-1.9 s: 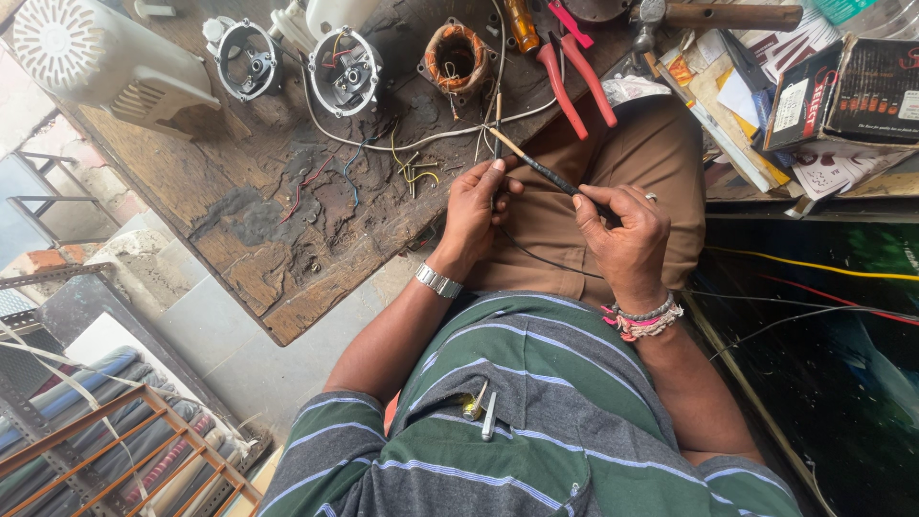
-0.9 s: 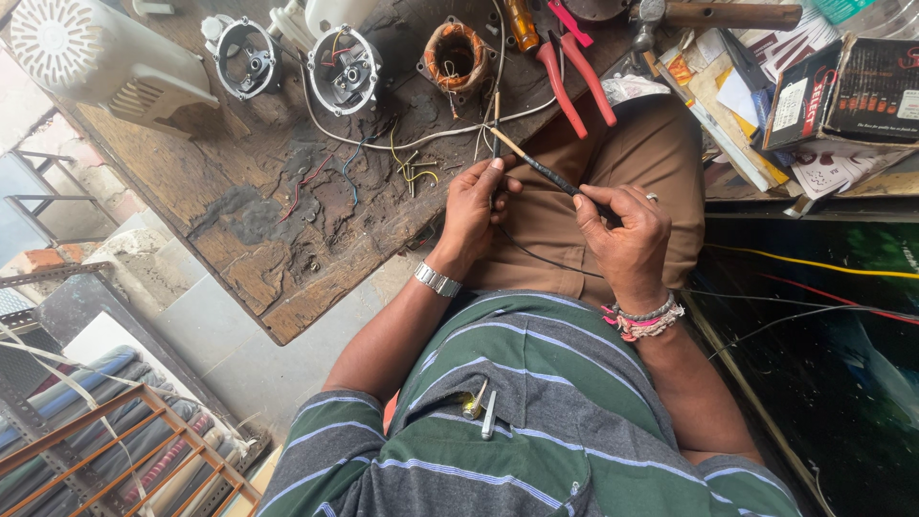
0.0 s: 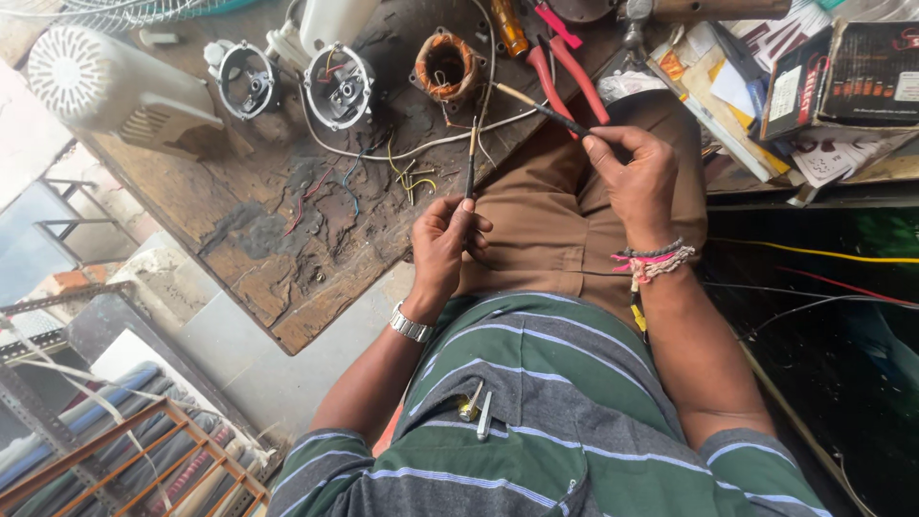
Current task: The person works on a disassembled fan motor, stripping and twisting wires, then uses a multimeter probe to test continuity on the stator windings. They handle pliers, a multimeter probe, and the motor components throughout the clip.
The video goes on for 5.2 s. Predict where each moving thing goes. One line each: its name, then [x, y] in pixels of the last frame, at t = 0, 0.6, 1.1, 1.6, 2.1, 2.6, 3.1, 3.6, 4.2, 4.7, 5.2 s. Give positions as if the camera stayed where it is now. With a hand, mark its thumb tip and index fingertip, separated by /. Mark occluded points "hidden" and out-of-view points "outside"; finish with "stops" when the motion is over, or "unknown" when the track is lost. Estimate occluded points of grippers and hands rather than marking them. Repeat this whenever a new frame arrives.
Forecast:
black test probe with tan tip: [556, 116] [554, 122] [558, 123] [559, 115] [567, 97] [561, 100] [563, 100] [567, 106] [560, 114] stops
right hand: [591, 141]/[597, 132] [589, 146]/[596, 137] [592, 148]/[598, 139] [595, 143]/[600, 135] [602, 112]/[601, 105] [597, 117]/[599, 108] [603, 116]/[603, 110] [604, 125]/[614, 118] [596, 133]/[606, 126] stops

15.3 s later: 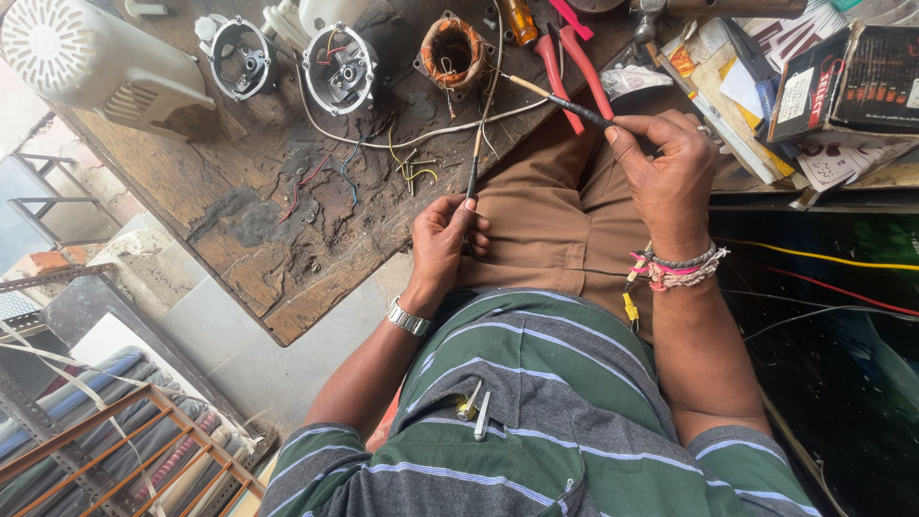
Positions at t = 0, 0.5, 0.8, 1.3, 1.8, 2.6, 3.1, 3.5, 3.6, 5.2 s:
black test probe with tan tip: [474, 169] [473, 170] [473, 170] [474, 170] [475, 169] [474, 171] [474, 170] [473, 170] hidden [223, 371]
black test probe with tan tip: [572, 106] [571, 104] [571, 104] [571, 104] [571, 104] [571, 101] [571, 100] [570, 99] [569, 99] [229, 364]

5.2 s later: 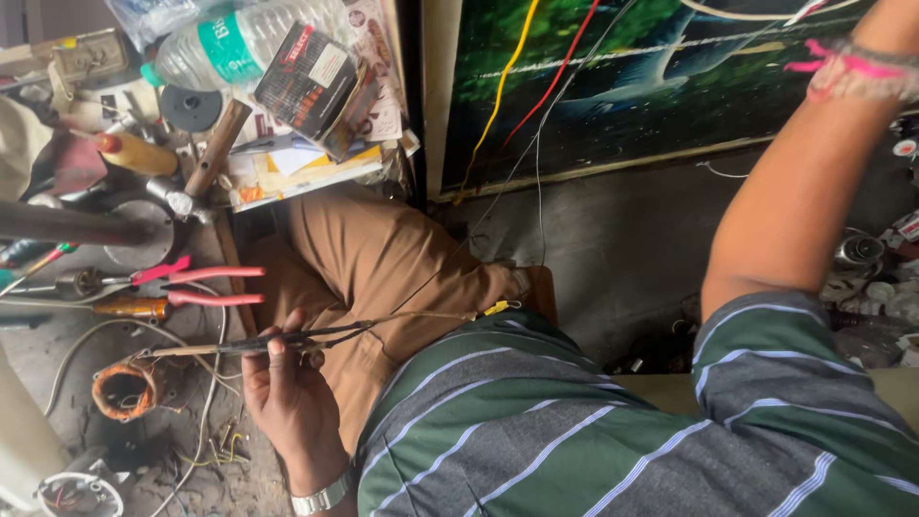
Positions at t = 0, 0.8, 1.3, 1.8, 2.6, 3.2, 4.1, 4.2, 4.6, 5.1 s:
black test probe with tan tip: [237, 350] [701, 227] hidden hidden hidden hidden hidden hidden hidden hidden
black test probe with tan tip: [244, 345] [710, 223] hidden hidden hidden hidden hidden hidden hidden hidden
copper-wound motor stator: [125, 389] [125, 389] [125, 389] [489, 86] [486, 83] [493, 80] [484, 82] [483, 83] [481, 86] [472, 94]
pink-handled knife: [155, 273] [155, 273] [155, 273] [155, 273] [155, 273] [155, 273] [644, 73] [611, 96] [521, 116] hidden
left hand: [274, 340]/[270, 328] [684, 246]/[685, 222] [476, 91]/[474, 75] [473, 115]/[477, 104] [488, 115]/[481, 86] [469, 98]/[475, 96] [473, 88]/[473, 78] stops

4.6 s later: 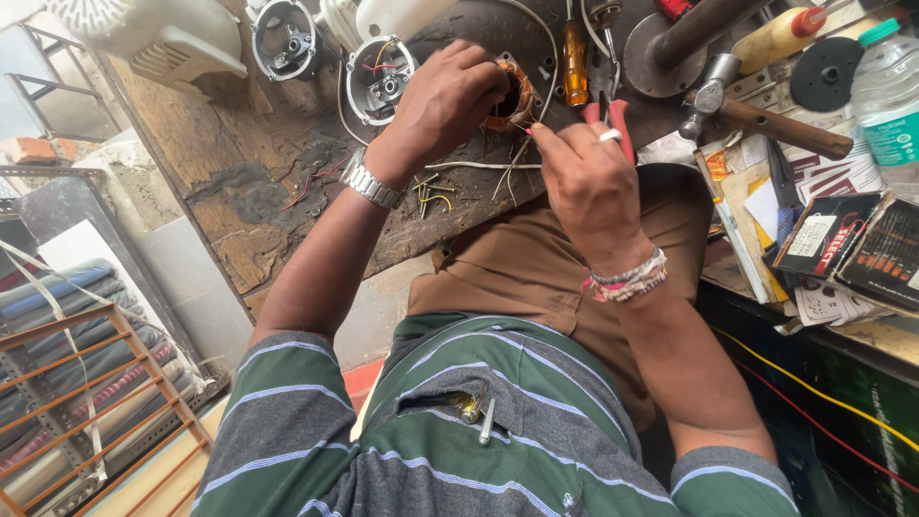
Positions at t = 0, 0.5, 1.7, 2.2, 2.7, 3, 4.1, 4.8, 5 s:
pink-handled knife: [531, 129] hidden hidden hidden hidden hidden hidden [657, 188] [678, 204]
left hand: [499, 97]/[499, 87] [498, 93]/[498, 84] [495, 94]/[500, 80] [498, 93]/[500, 80] [496, 91]/[502, 80] [498, 88]/[500, 77] [495, 85]/[495, 77] [411, 124]/[404, 119] [348, 132]/[350, 128]
right hand: [545, 151]/[535, 127] [523, 135]/[511, 111] [510, 117]/[510, 117] [528, 111]/[522, 110] [526, 111]/[522, 112] [525, 109]/[523, 111] [525, 114]/[526, 117] [657, 187]/[669, 175] [676, 207]/[688, 197]

